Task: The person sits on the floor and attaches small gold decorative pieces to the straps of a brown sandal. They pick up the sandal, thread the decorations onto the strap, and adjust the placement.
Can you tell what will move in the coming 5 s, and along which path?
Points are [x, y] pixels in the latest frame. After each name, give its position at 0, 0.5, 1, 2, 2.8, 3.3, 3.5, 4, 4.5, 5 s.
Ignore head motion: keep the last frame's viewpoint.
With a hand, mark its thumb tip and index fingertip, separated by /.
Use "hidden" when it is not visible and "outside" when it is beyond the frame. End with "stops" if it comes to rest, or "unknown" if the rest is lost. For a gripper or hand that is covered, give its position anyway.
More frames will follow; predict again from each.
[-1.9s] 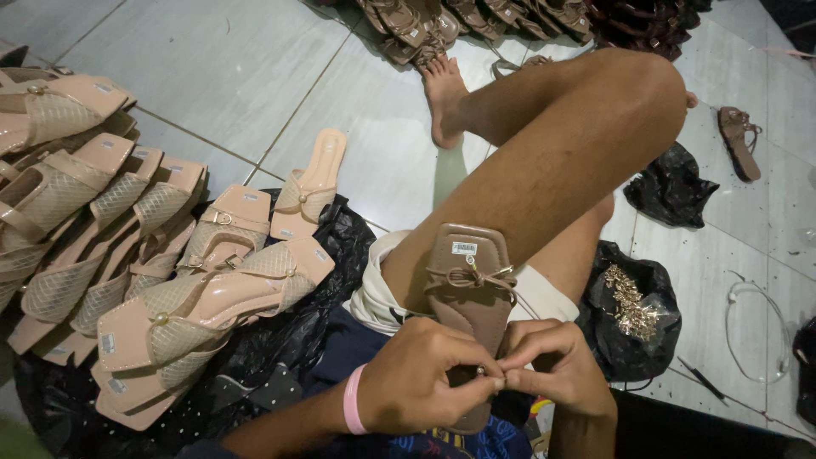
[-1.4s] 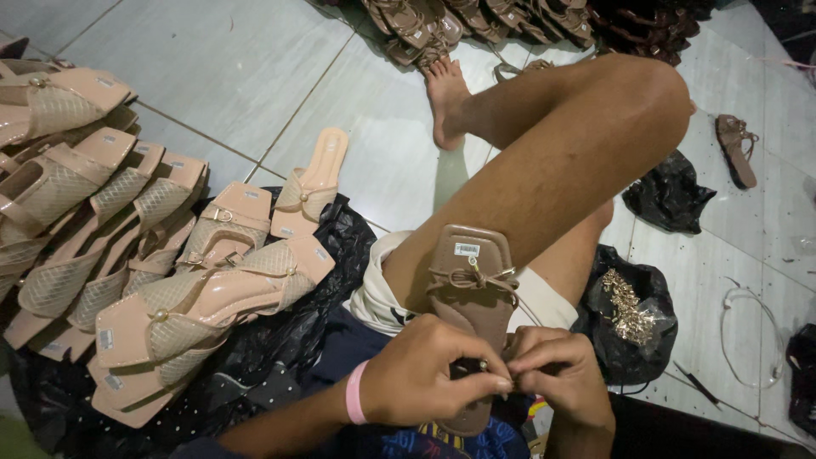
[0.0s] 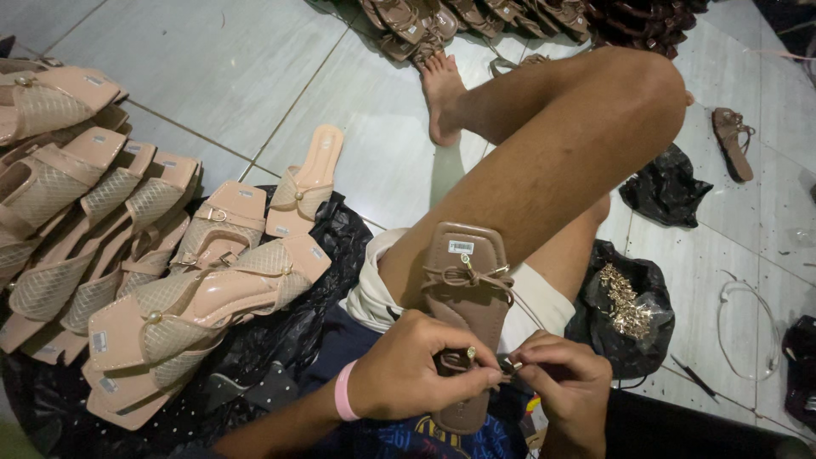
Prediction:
small gold decorative piece: [516, 366] [509, 368] [507, 371] [502, 368] [504, 378] [503, 381] [502, 382] [505, 388] [506, 391] [497, 386]
left hand: [494, 384]/[493, 371] [492, 380]/[492, 370] [487, 384]/[492, 375] [486, 381]/[487, 365] [479, 389]/[478, 380] [487, 390]/[487, 381] [486, 393]/[486, 383] [487, 396]/[485, 383] [487, 403]/[486, 389] [481, 393]/[478, 382]
right hand: [520, 365]/[524, 357] [511, 372]/[520, 362] [512, 379]/[521, 375] [503, 370]/[508, 360] [503, 377]/[506, 369] [501, 384]/[502, 376] [501, 387]/[502, 380] [504, 390]/[503, 383] [503, 391]/[504, 383] [501, 389]/[504, 374]

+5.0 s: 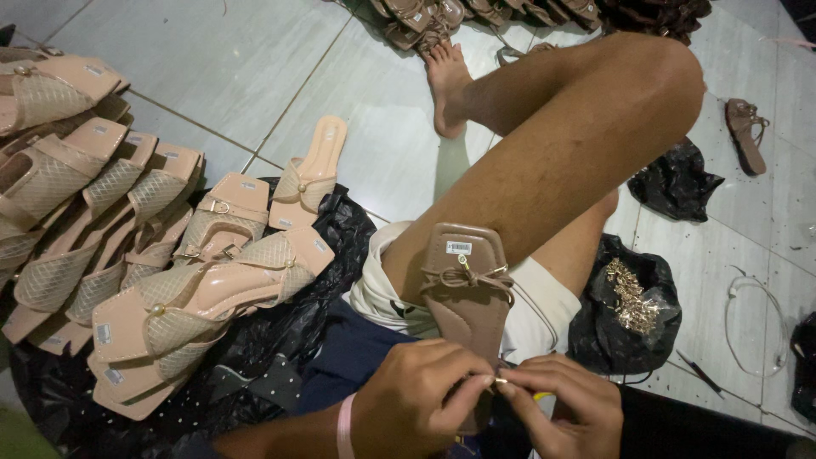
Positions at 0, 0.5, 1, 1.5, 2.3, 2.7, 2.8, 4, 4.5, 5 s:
small gold decorative piece: [500, 380] [498, 378] [503, 373] [509, 379] [503, 366] [507, 359] [499, 368] [511, 366] [506, 357] [508, 365]
left hand: [484, 387]/[481, 376] [491, 385]/[487, 377] [476, 396]/[473, 366] [481, 392]/[484, 376] [479, 379]/[481, 363] [480, 390]/[487, 357] [455, 388]/[485, 354] [497, 387]/[495, 368] [490, 371]/[488, 352] [492, 375]/[493, 359]
right hand: [504, 383]/[507, 368] [504, 385]/[508, 368] [508, 378]/[504, 370] [512, 381]/[507, 374] [505, 370]/[503, 357] [511, 361]/[502, 340] [509, 365]/[497, 344] [516, 363]/[516, 359] [515, 361]/[512, 356] [515, 367]/[511, 364]

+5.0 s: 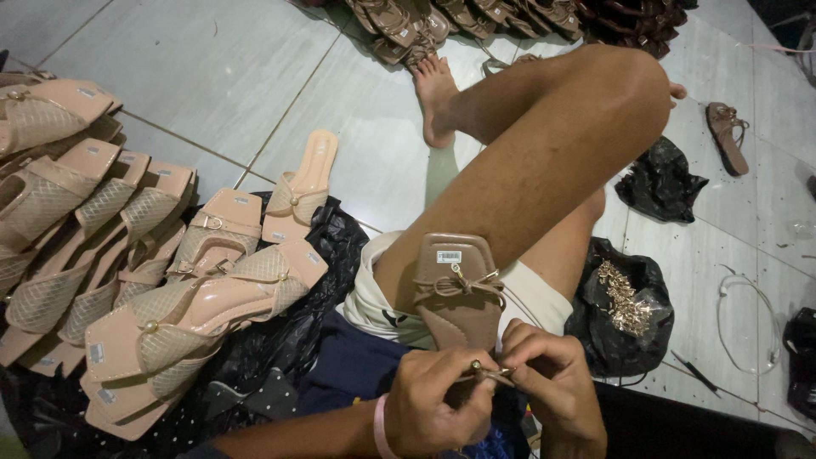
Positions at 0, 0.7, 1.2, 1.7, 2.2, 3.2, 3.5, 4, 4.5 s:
small gold decorative piece: [505, 371] [509, 358] hidden hidden hidden [489, 334] hidden hidden hidden
left hand: [488, 382]/[488, 366] [491, 385]/[489, 355] [484, 361]/[488, 348] [490, 366]/[488, 353] [466, 368]/[457, 329] [458, 370]/[458, 347] [466, 342]/[487, 320] [480, 363]/[484, 346] [476, 352]/[480, 341]
right hand: [512, 373]/[508, 370] [516, 360]/[510, 353] [500, 340]/[495, 326] [497, 344]/[493, 329] [492, 372]/[493, 349] [491, 354]/[498, 345] [486, 364]/[503, 352] stops

